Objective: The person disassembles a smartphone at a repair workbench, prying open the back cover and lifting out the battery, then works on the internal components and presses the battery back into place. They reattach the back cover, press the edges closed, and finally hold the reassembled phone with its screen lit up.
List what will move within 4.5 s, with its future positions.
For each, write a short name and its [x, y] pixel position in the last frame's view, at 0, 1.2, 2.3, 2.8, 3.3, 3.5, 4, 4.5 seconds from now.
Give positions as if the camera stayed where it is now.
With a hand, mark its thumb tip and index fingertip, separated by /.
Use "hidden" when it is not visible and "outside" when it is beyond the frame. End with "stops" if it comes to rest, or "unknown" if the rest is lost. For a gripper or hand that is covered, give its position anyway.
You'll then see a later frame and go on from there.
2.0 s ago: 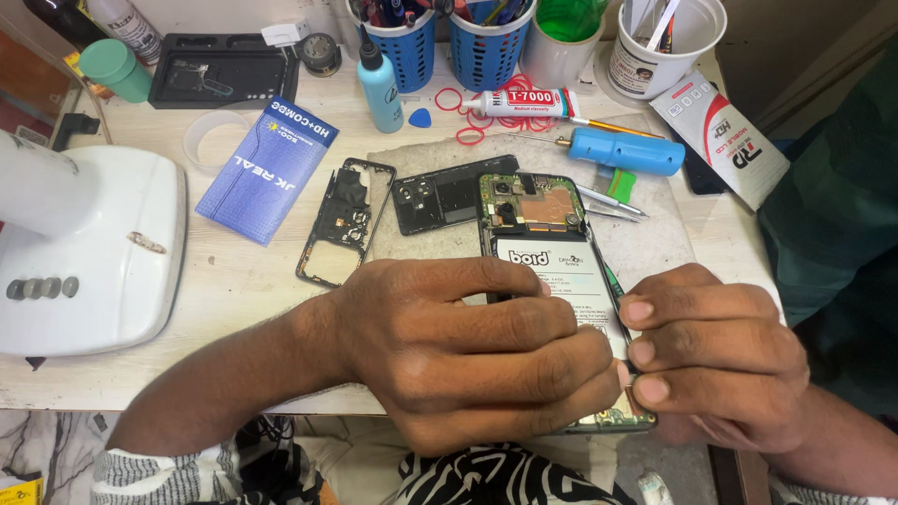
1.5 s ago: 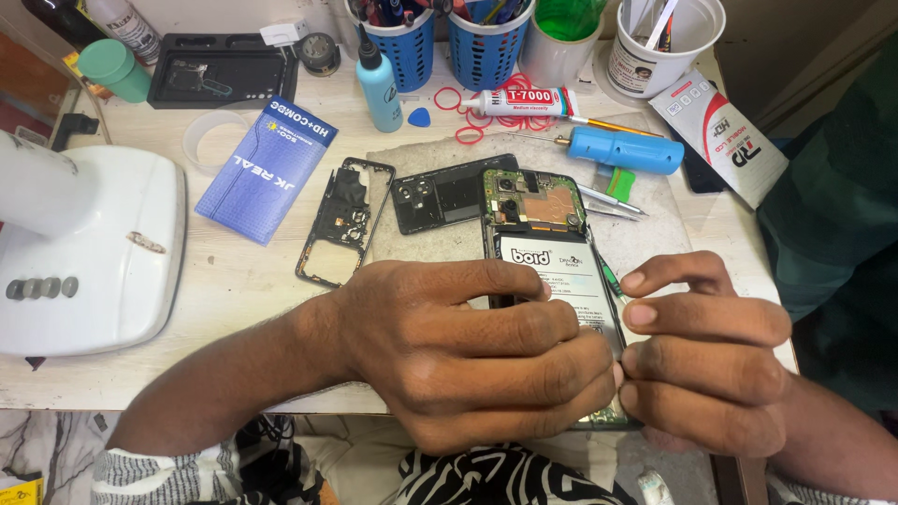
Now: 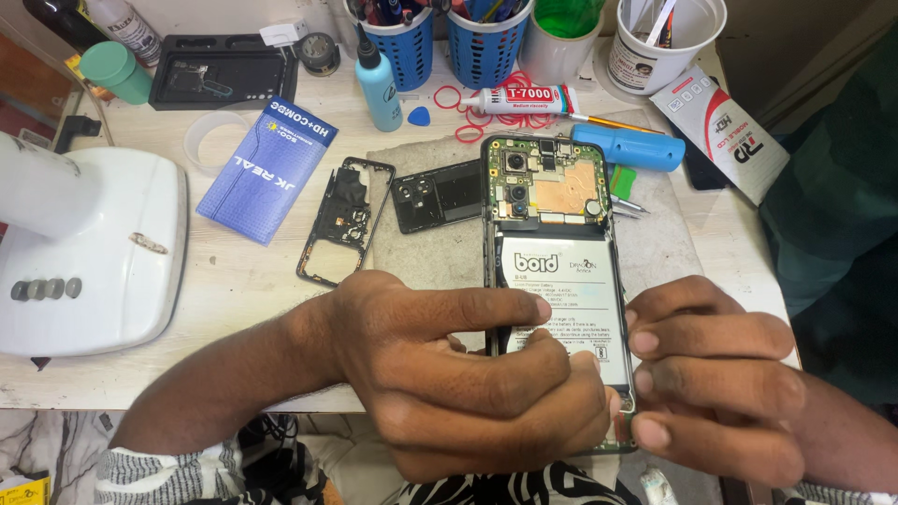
opened smartphone with exposed battery: [556, 290] [563, 299] [562, 307] stops
left hand: [548, 385]/[580, 385] [554, 380]/[590, 389] [569, 380]/[615, 376] [576, 376]/[623, 372] [577, 369]/[620, 361] [566, 370]/[619, 355] [568, 371]/[618, 356] [578, 378]/[620, 357]
right hand: [628, 421]/[656, 407] [623, 411]/[657, 406] [614, 392]/[656, 372] [616, 411]/[643, 370] [614, 404]/[642, 369] [619, 420]/[639, 371] [638, 433]/[661, 380] [610, 391]/[644, 380]

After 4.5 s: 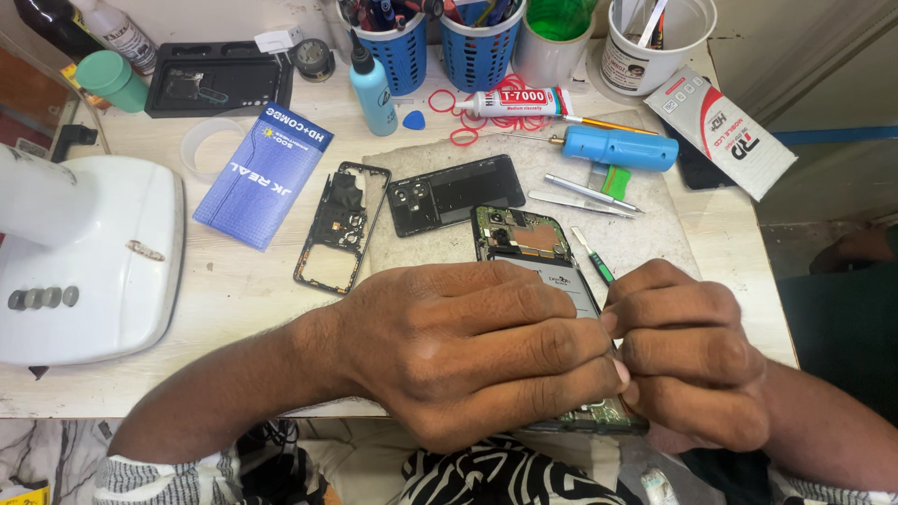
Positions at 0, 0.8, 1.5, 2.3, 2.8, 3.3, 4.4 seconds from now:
opened smartphone with exposed battery: [551, 310] [552, 316] [550, 317] [549, 309] [537, 270] [530, 209] [467, 163]
left hand: [569, 379]/[610, 357] [574, 391]/[601, 368] [566, 388]/[604, 373] [576, 383]/[603, 360] [548, 348]/[583, 336] [543, 309]/[574, 300] [470, 205]/[473, 184]
right hand: [604, 391]/[638, 380] [603, 395]/[639, 394] [610, 406]/[640, 396] [618, 424]/[630, 389] [615, 420]/[637, 371] [604, 278]/[603, 226] [530, 248]/[510, 217]

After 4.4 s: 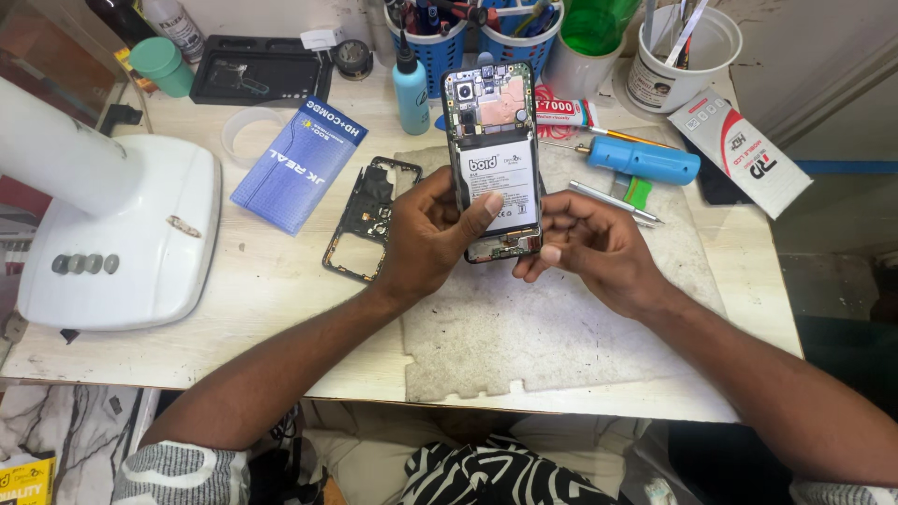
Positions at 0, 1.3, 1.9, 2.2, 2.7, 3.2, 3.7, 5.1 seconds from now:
opened smartphone with exposed battery: [494, 166] [498, 175] [497, 182] [499, 182] [514, 198] [506, 188] [506, 184] [511, 296]
left hand: [495, 205]/[497, 186] [496, 224]/[497, 204] [497, 234]/[498, 218] [499, 239]/[497, 222] [508, 250]/[505, 229] [501, 241]/[500, 222] [468, 216]/[423, 116] [517, 319]/[534, 308]
right hand: [549, 251]/[530, 220] [544, 267]/[524, 248] [545, 277]/[525, 256] [550, 279]/[527, 263] [545, 280]/[530, 263] [546, 279]/[527, 263] [565, 267]/[540, 256] [598, 368]/[594, 308]

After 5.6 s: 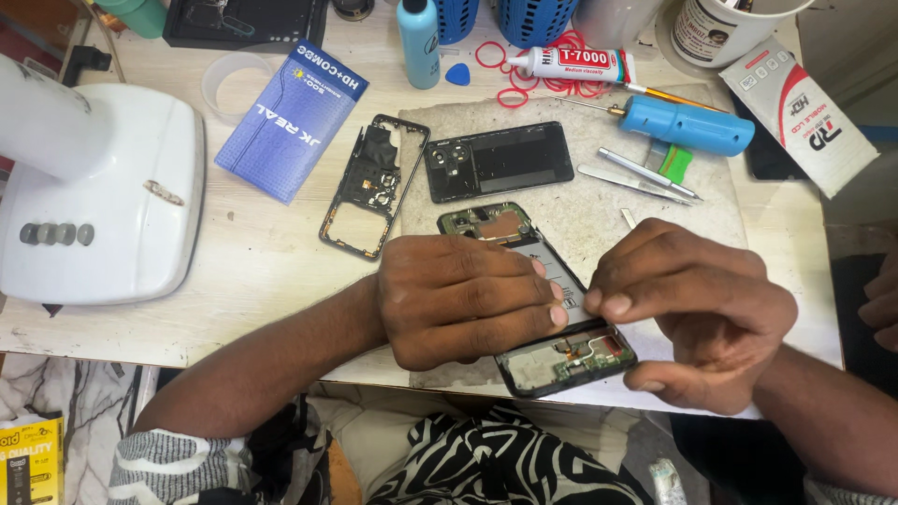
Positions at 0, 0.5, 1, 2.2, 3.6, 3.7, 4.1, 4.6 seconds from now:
opened smartphone with exposed battery: [528, 292] [506, 290] [503, 278] [506, 281] [514, 292] [515, 295] [532, 309] [528, 320]
left hand: [521, 314]/[557, 306] [510, 341]/[539, 355] [523, 338]/[538, 360] [526, 338]/[541, 360] [521, 343]/[545, 349] [525, 342]/[549, 347] [518, 352]/[553, 324] [526, 362]/[564, 343]
right hand: [628, 383]/[615, 306] [601, 417]/[614, 365] [586, 402]/[610, 368] [584, 403]/[607, 369] [593, 406]/[606, 363] [594, 407]/[608, 363] [611, 403]/[615, 343] [615, 425]/[617, 367]

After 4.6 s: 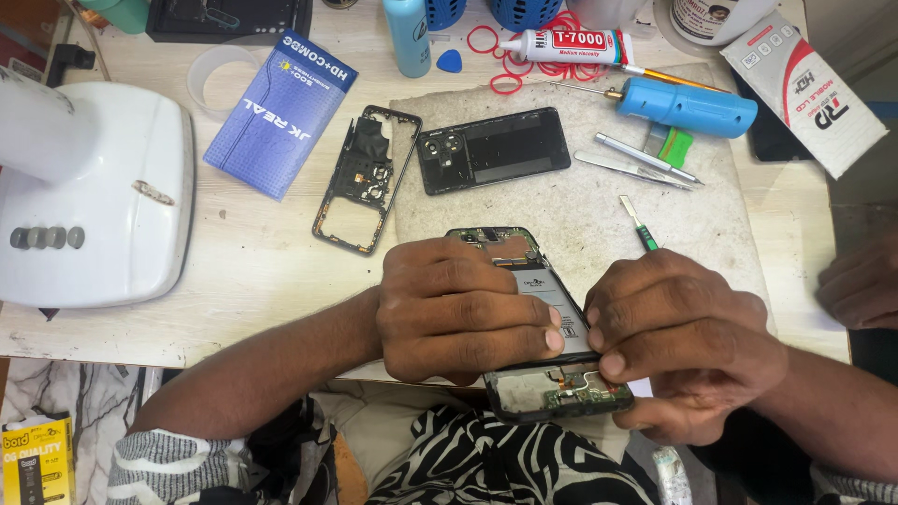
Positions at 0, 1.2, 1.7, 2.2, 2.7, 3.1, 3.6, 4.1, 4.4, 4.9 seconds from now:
opened smartphone with exposed battery: [528, 313] [522, 311] [525, 310] [529, 312] [523, 308] [526, 313] [519, 305] [503, 271] [488, 239] [486, 218]
left hand: [525, 356]/[564, 336] [524, 348]/[553, 352] [521, 344]/[553, 350] [522, 337]/[554, 343] [525, 338]/[553, 335] [527, 342]/[551, 351] [525, 340]/[549, 349] [526, 331]/[545, 327] [525, 310]/[548, 295] [529, 287]/[547, 266]
right hand: [618, 417]/[619, 358] [609, 441]/[612, 370] [609, 443]/[605, 378] [605, 434]/[610, 382] [581, 418]/[584, 391] [585, 408]/[592, 395] [597, 423]/[601, 369] [600, 369]/[616, 310] [585, 284]/[611, 266] [590, 256]/[612, 245]

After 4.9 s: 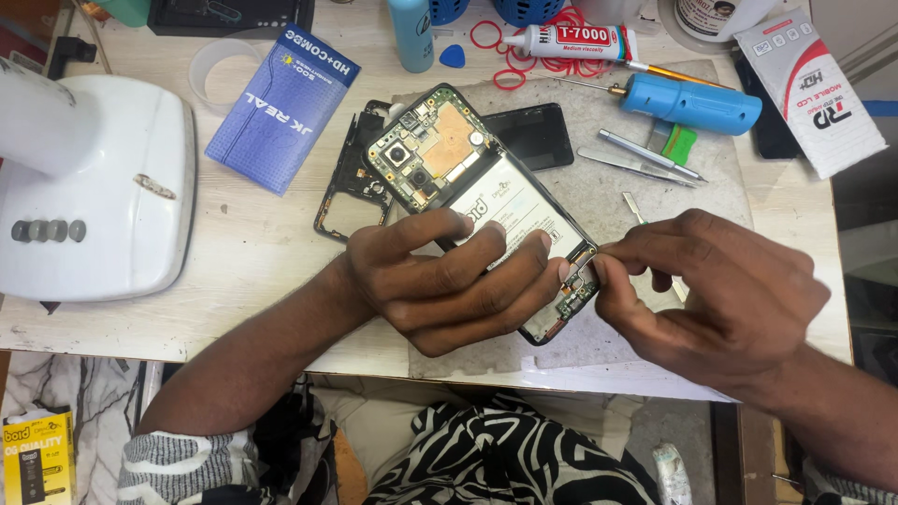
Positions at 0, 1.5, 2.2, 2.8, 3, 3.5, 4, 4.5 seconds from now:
opened smartphone with exposed battery: [488, 213] [514, 287] [515, 289] [515, 288] [518, 289] [520, 299] [520, 303] [519, 307]
left hand: [531, 282]/[548, 262] [523, 323]/[556, 323] [526, 325]/[553, 325] [523, 330]/[554, 323] [519, 327]/[550, 320] [534, 328]/[567, 327] [534, 329]/[559, 332] [522, 335]/[553, 344]
right hand: [592, 252]/[614, 241] [612, 379]/[619, 327] [619, 397]/[616, 335] [616, 403]/[612, 335] [617, 403]/[617, 338] [598, 423]/[600, 364] [588, 422]/[595, 368] [594, 431]/[596, 374]

